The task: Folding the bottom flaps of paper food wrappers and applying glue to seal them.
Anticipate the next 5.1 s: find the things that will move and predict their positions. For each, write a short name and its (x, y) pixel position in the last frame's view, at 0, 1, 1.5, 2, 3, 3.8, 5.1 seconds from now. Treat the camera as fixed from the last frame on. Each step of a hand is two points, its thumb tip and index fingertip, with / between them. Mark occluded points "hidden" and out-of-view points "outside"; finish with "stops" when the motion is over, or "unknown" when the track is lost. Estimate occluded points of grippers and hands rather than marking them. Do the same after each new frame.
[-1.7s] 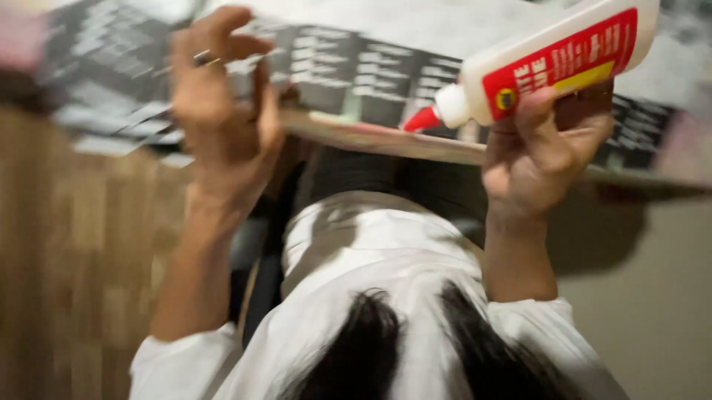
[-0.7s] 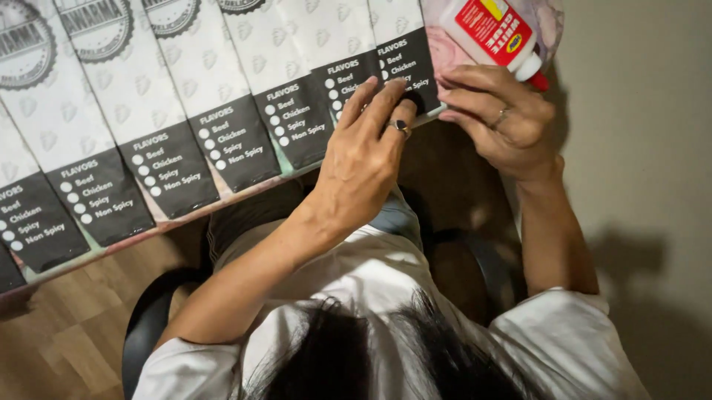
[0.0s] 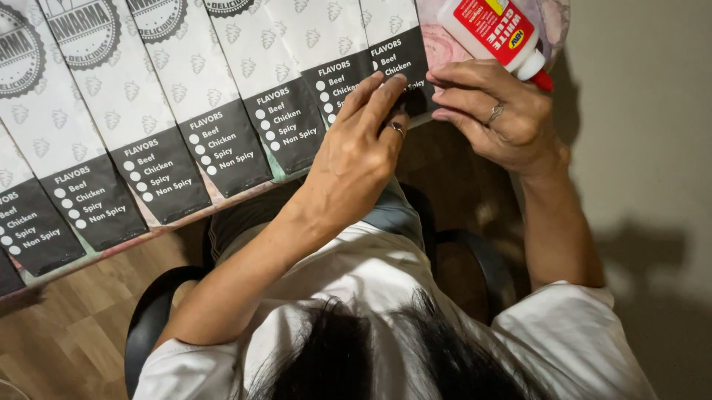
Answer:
black and white paper wrapper: (395, 40) (405, 51) (403, 49) (402, 54) stops
black and white paper wrapper: (334, 50) (334, 50) (334, 50) (334, 50) (334, 50) (341, 74) (339, 82)
left hand: (402, 121)/(396, 117) (390, 109)/(395, 122) (380, 120)/(393, 130) (377, 131)/(389, 132) (399, 112)/(394, 93) (350, 143)/(342, 130) (334, 140)/(329, 147)
right hand: (430, 108)/(436, 94) (437, 91)/(443, 96) (441, 85)/(445, 100) (440, 87)/(446, 100) (438, 84)/(447, 84) (450, 93)/(459, 103) (373, 121)/(391, 131)

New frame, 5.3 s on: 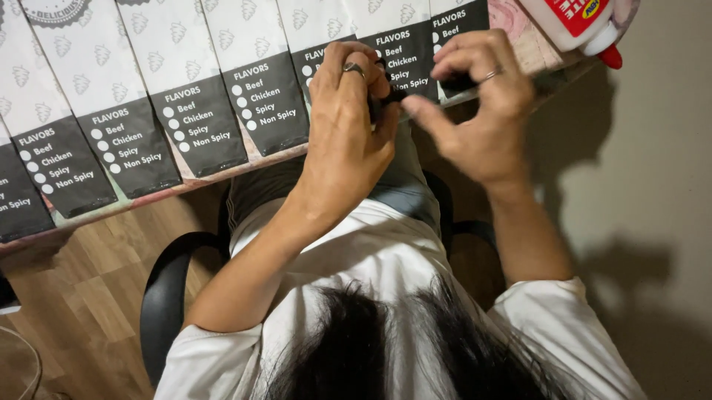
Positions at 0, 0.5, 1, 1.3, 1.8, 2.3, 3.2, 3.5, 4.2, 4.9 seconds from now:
left hand: (380, 103)/(374, 98) (397, 96)/(383, 81) (357, 115)/(375, 99) (318, 130)/(312, 114) (323, 131)/(311, 128) (317, 130)/(313, 140) (334, 111)/(308, 108) (301, 127)/(314, 120) (247, 160)/(240, 151) (242, 160)/(237, 166)
right hand: (412, 87)/(442, 78) (429, 78)/(442, 79) (419, 76)/(433, 75) (366, 116)/(372, 99) (351, 123)/(351, 120) (354, 114)/(358, 122) (351, 109)/(354, 111) (348, 106)/(348, 108) (280, 150)/(274, 137) (288, 145)/(288, 145)

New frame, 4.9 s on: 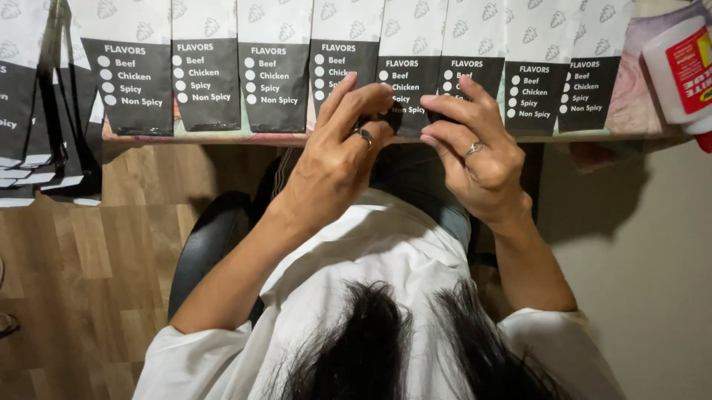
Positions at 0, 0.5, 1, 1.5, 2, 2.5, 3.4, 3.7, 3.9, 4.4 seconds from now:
black and white paper wrapper: (346, 49) (346, 49) (346, 49) (346, 49) (342, 51) (340, 55) (338, 60) stops
left hand: (387, 128)/(382, 132) (388, 121)/(380, 120) (400, 116)/(386, 98) (356, 134)/(368, 120) (316, 116)/(315, 112) (313, 122)/(308, 120) (314, 116)/(297, 108) (292, 116)/(297, 104) (335, 117)/(315, 95) (309, 119)/(312, 106)
right hand: (421, 129)/(427, 128) (419, 115)/(434, 119) (423, 119)/(427, 108) (420, 117)/(417, 106) (347, 128)/(350, 116) (353, 127)/(355, 123) (338, 112)/(349, 109) (351, 114)/(352, 109) (351, 113)/(350, 111) (335, 115)/(346, 105)

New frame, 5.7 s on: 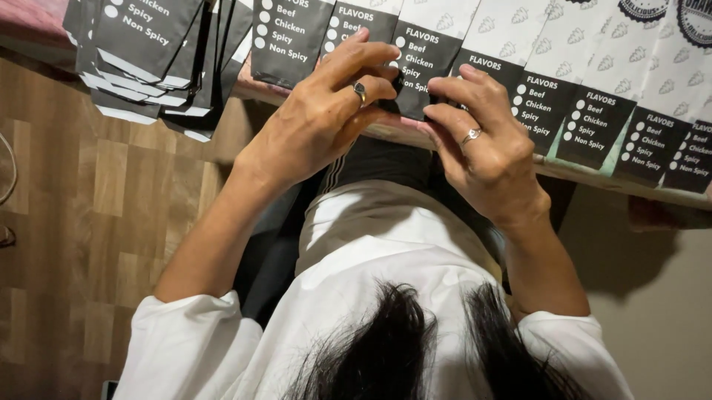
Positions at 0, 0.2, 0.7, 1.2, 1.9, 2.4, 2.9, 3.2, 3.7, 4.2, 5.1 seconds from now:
black and white paper wrapper: (362, 22) (362, 22) (362, 22) (362, 22) (362, 22) (362, 22) (364, 36) (363, 34) (361, 35) (359, 38) (356, 37)
left hand: (390, 102)/(386, 95) (386, 99)/(388, 93) (386, 106)/(381, 105) (388, 99)/(378, 108) (373, 93)/(385, 88) (369, 106)/(390, 96) (314, 89)/(322, 70) (321, 81)/(320, 80) (325, 84)/(310, 84) (317, 89)/(314, 95) (311, 91)/(308, 56)
right hand: (419, 119)/(430, 111) (423, 115)/(430, 107) (422, 116)/(431, 118) (427, 107)/(430, 117) (422, 110)/(426, 108) (423, 110)/(434, 100) (357, 100)/(362, 90) (357, 99)/(363, 90) (359, 96)/(365, 93) (357, 100)/(364, 101) (352, 86)/(358, 81)

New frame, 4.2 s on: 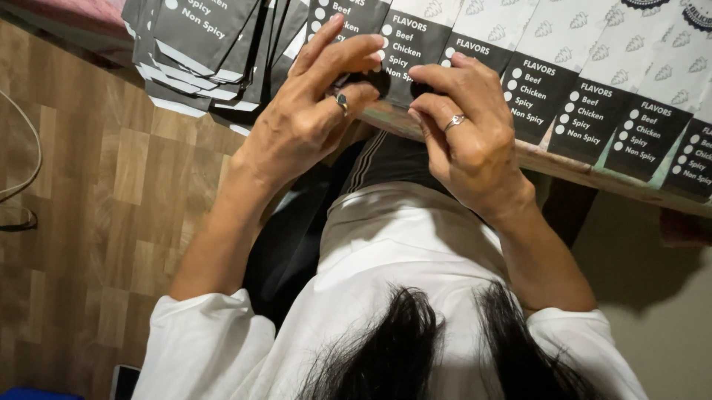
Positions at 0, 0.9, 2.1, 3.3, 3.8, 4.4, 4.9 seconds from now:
black and white paper wrapper: (416, 39) (416, 37) (425, 9) stops
black and white paper wrapper: (347, 16) (347, 16) (347, 16) (337, 23) (336, 22) (341, 18) outside
left hand: (371, 88)/(368, 95) (363, 90)/(368, 56) (314, 79)/(313, 40) (299, 57)/(298, 64) (305, 58)/(279, 54) (289, 53)/(289, 37) (311, 38)/(313, 17)
right hand: (410, 101)/(419, 102) (405, 87)/(415, 82) (412, 93)/(397, 80) (346, 77)/(351, 84) (350, 71)/(359, 79) (352, 74)/(353, 64) (370, 72)/(373, 48)

